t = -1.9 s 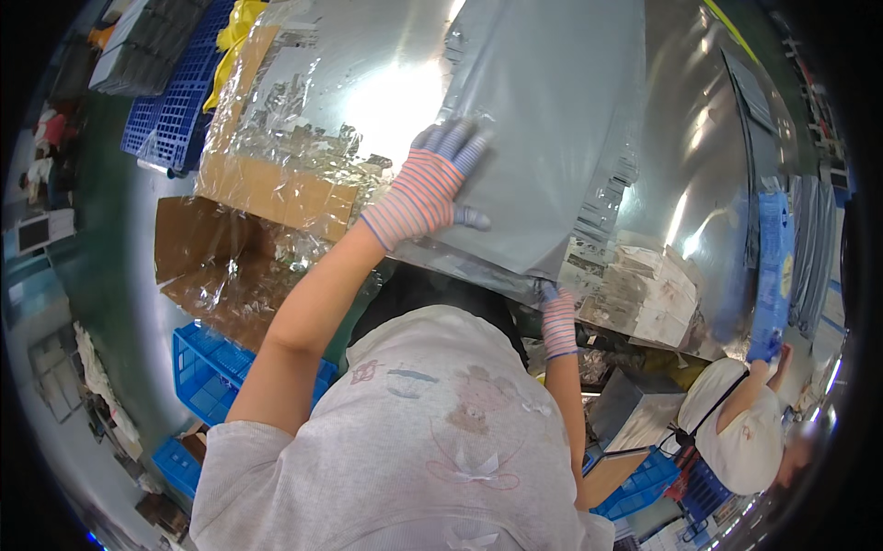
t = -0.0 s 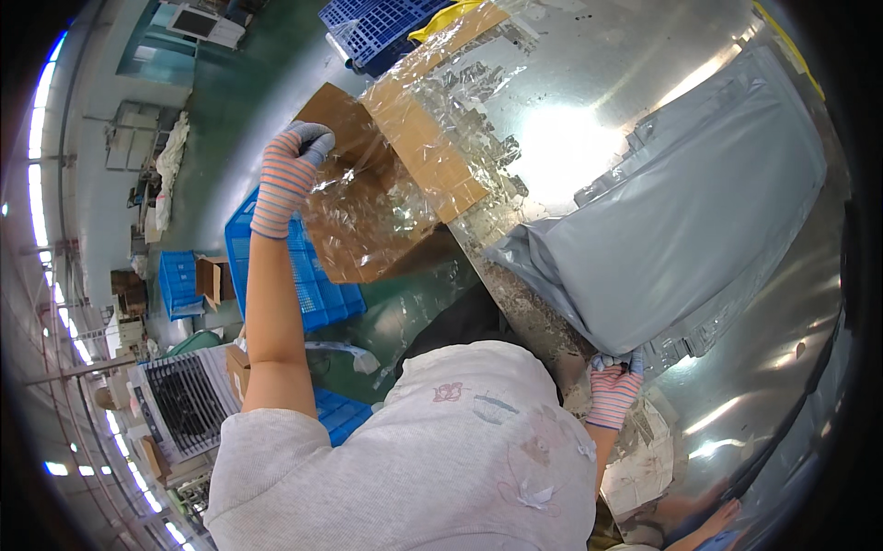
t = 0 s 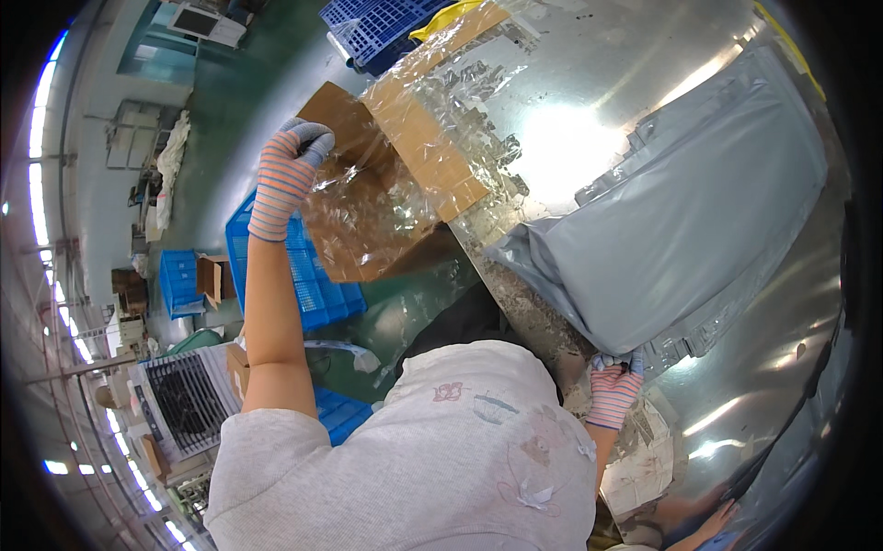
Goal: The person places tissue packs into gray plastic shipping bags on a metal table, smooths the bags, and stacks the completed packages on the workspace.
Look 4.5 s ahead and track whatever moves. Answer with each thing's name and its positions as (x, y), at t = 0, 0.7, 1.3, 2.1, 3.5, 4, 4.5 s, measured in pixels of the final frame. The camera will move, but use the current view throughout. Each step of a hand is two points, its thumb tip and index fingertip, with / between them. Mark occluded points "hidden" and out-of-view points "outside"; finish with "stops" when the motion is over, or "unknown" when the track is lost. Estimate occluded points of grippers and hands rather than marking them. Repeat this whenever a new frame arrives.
filled gray shipping bag: (683, 214) (688, 223) (697, 213) (710, 203) (591, 40) (608, 16) (618, 9)
left hand: (333, 140)/(331, 137) (487, 235)/(487, 247) (576, 185)/(582, 193) (609, 191)/(623, 184) (529, 130)/(536, 94) (567, 75)/(568, 42) (578, 63)/(578, 33)
right hand: (636, 347)/(629, 338) (633, 343)/(625, 341) (630, 345)/(619, 348) (663, 326)/(654, 306) (511, 253)/(525, 245) (519, 256)/(529, 248) (550, 280)/(556, 278)

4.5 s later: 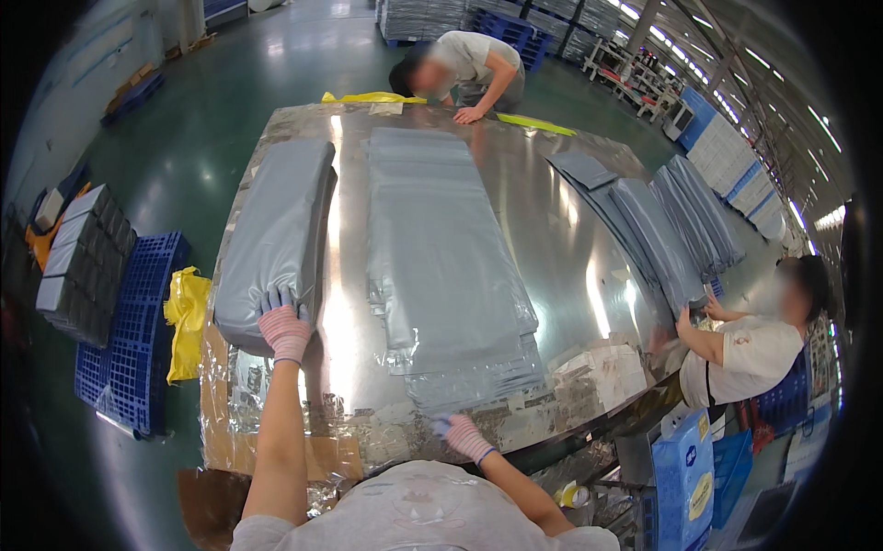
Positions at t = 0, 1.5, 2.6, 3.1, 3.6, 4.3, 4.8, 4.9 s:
blue Manhua tissue pack: (684, 479) (684, 479) (684, 479) (662, 398) (631, 384) (583, 384) (586, 337) (578, 324)
left hand: (302, 308)/(282, 288) (457, 307)/(442, 281) (461, 303)/(445, 279) (476, 412)/(461, 388) (550, 387)/(547, 392) (576, 376)/(580, 396) (512, 369)/(509, 359) (483, 358)/(478, 344)
right hand: (437, 425)/(436, 420) (501, 421)/(524, 399) (548, 398)/(553, 388) (658, 342)/(662, 344) (669, 367)/(678, 372) (633, 375)/(620, 372) (617, 346)/(621, 322) (593, 334)/(595, 311)

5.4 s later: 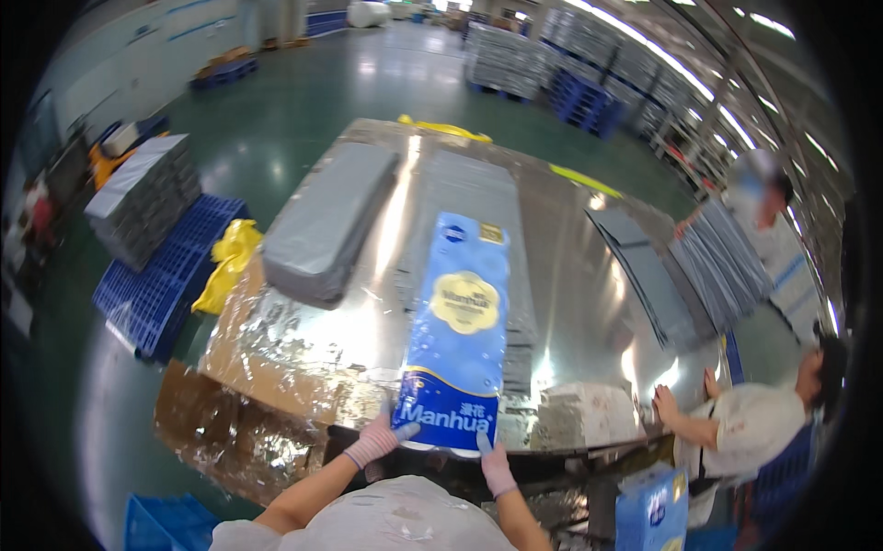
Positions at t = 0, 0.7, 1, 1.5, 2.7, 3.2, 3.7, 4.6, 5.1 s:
blue Manhua tissue pack: (461, 324) (434, 341) (425, 355) (436, 348) (440, 376) (465, 377) (462, 379) (462, 379) hidden
gray plastic shipping bag: (469, 186) (469, 186) (469, 186) (469, 186) (469, 186) (469, 186) (462, 233) (473, 282) (469, 316)
left hand: (421, 429)/(394, 395) (399, 431)/(406, 428) (406, 422)/(410, 424) (386, 393)/(396, 390) (383, 391)/(383, 396) (424, 342)/(419, 333) (429, 268)/(426, 258) (407, 348)/(404, 344) (393, 461)/(391, 456)
right hand: (481, 434)/(478, 430) (472, 447)/(467, 445) (484, 450)/(478, 447) (509, 414)/(508, 415) (493, 385)/(486, 390) (523, 297)/(521, 298) (521, 282)/(521, 282) (504, 365)/(508, 364) (498, 470)/(497, 467)

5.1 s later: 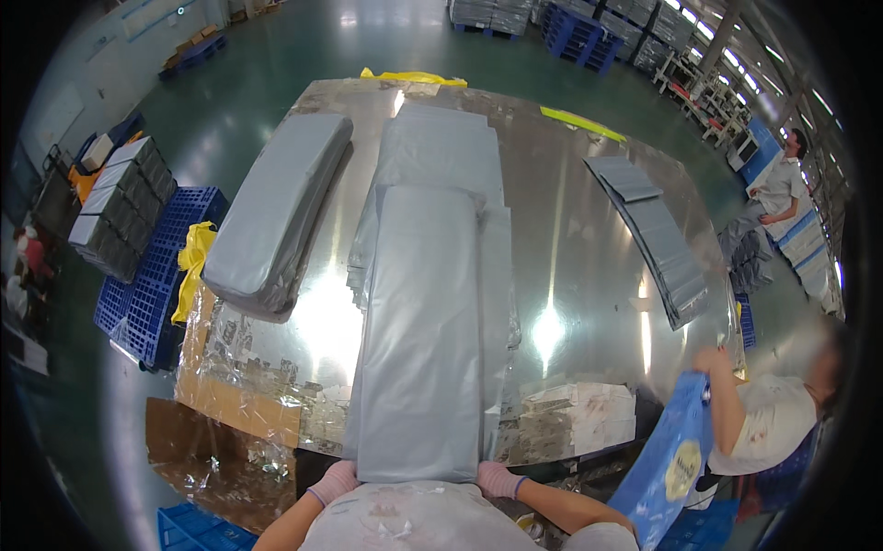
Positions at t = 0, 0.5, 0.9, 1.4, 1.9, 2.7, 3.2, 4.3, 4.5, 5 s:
gray plastic shipping bag: (424, 331) (435, 262) (435, 278) (439, 274) (438, 305) (425, 304) (426, 305) (439, 294) (437, 288) (437, 285)
left hand: (364, 474)/(364, 466) (379, 400)/(381, 394) (401, 412)/(396, 407) (459, 403)/(453, 396) (473, 419)/(468, 413) (286, 443)/(285, 439) (302, 402)/(274, 373) (291, 434)/(286, 430) (355, 428)/(358, 430) (371, 399)/(374, 402)
right hand: (472, 486)/(473, 481) (423, 408)/(423, 397) (462, 415)/(466, 412) (467, 411)/(466, 409) (477, 418)/(472, 414) (482, 414)/(475, 410) (493, 414)/(492, 422) (504, 352)/(513, 338) (496, 347)/(511, 332) (498, 347)/(513, 335)

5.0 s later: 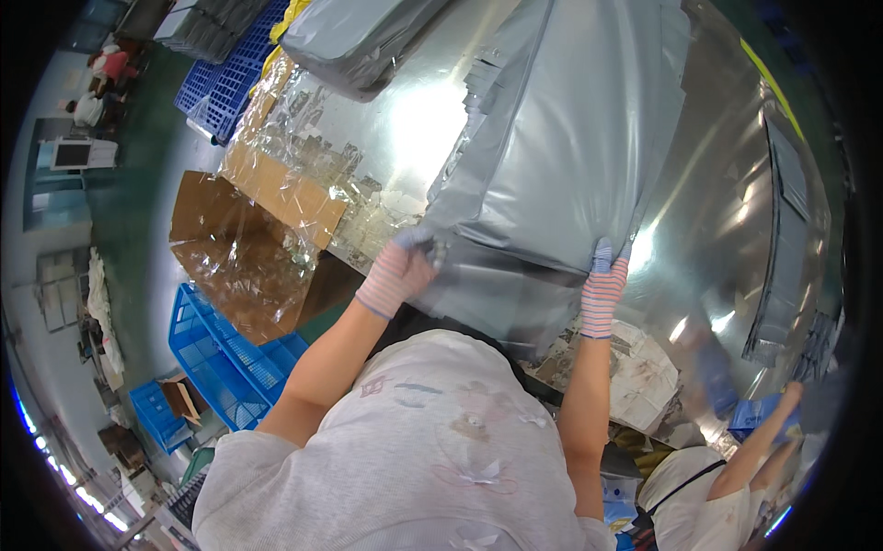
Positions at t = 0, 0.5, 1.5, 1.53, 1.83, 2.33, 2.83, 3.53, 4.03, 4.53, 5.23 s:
gray plastic shipping bag: (579, 124) (586, 114) outside outside outside outside outside stops
empty gray plastic shipping bag: (490, 303) (490, 303) (490, 303) (490, 303) (490, 303) (490, 303) (546, 173) (667, 107) (709, 88) (714, 123) (714, 123)
blue Manhua tissue pack: (621, 499) (621, 499) (621, 499) (621, 499) (621, 499) (621, 499) (621, 499) (621, 499) (621, 499) (644, 531) (630, 475)
left hand: (430, 225)/(432, 231) (490, 168)/(494, 163) (293, 73)/(353, 23) (285, 61)/(340, 14) outside (287, 31)/(311, 26) (408, 215)/(415, 178) (543, 107)/(536, 84) (538, 72)/(535, 38) (586, 109)/(589, 80) (503, 314)/(508, 303)
right hand: (605, 241)/(624, 238) (614, 239)/(609, 230) (563, 128)/(573, 87) (540, 99)/(558, 60) outside (339, 47)/(395, 44) (624, 198)/(631, 208) (673, 70)/(673, 75) (708, 80)/(716, 78) (634, 434)/(648, 429) (645, 474)/(640, 475)

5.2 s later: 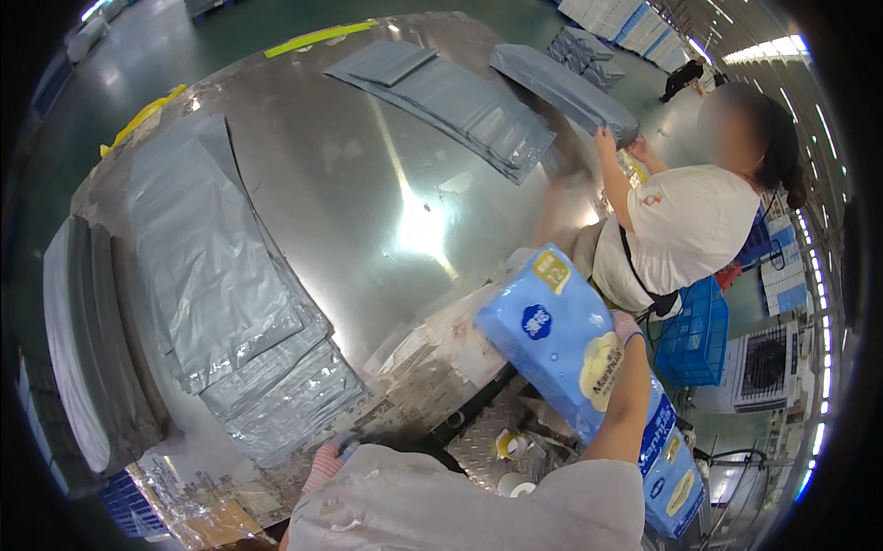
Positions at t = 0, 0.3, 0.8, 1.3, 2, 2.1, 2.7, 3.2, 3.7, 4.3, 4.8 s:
blue Manhua tissue pack: (579, 351) (531, 360) (447, 389) (369, 317) (248, 367) (255, 357) (255, 411) (266, 424) (252, 479) (298, 441) (286, 450)
left hand: (355, 444)/(352, 433) (415, 413)/(413, 403) (420, 401)/(428, 397) (334, 354)/(334, 328) (311, 400)/(312, 392) (327, 409)/(323, 398) (305, 497)/(303, 484) (291, 513)/(301, 507) (279, 540)/(288, 538) (282, 511)/(280, 497) (213, 460)/(213, 446)
right hand: (602, 313)/(604, 315) (569, 332)/(568, 334) (495, 344)/(480, 341) (435, 266)/(418, 262) (262, 378)/(261, 366) (271, 390)/(270, 378) (342, 456)/(338, 441) (379, 490)/(372, 483) (377, 516)/(374, 521) (372, 407)/(368, 406) (302, 373)/(304, 367)

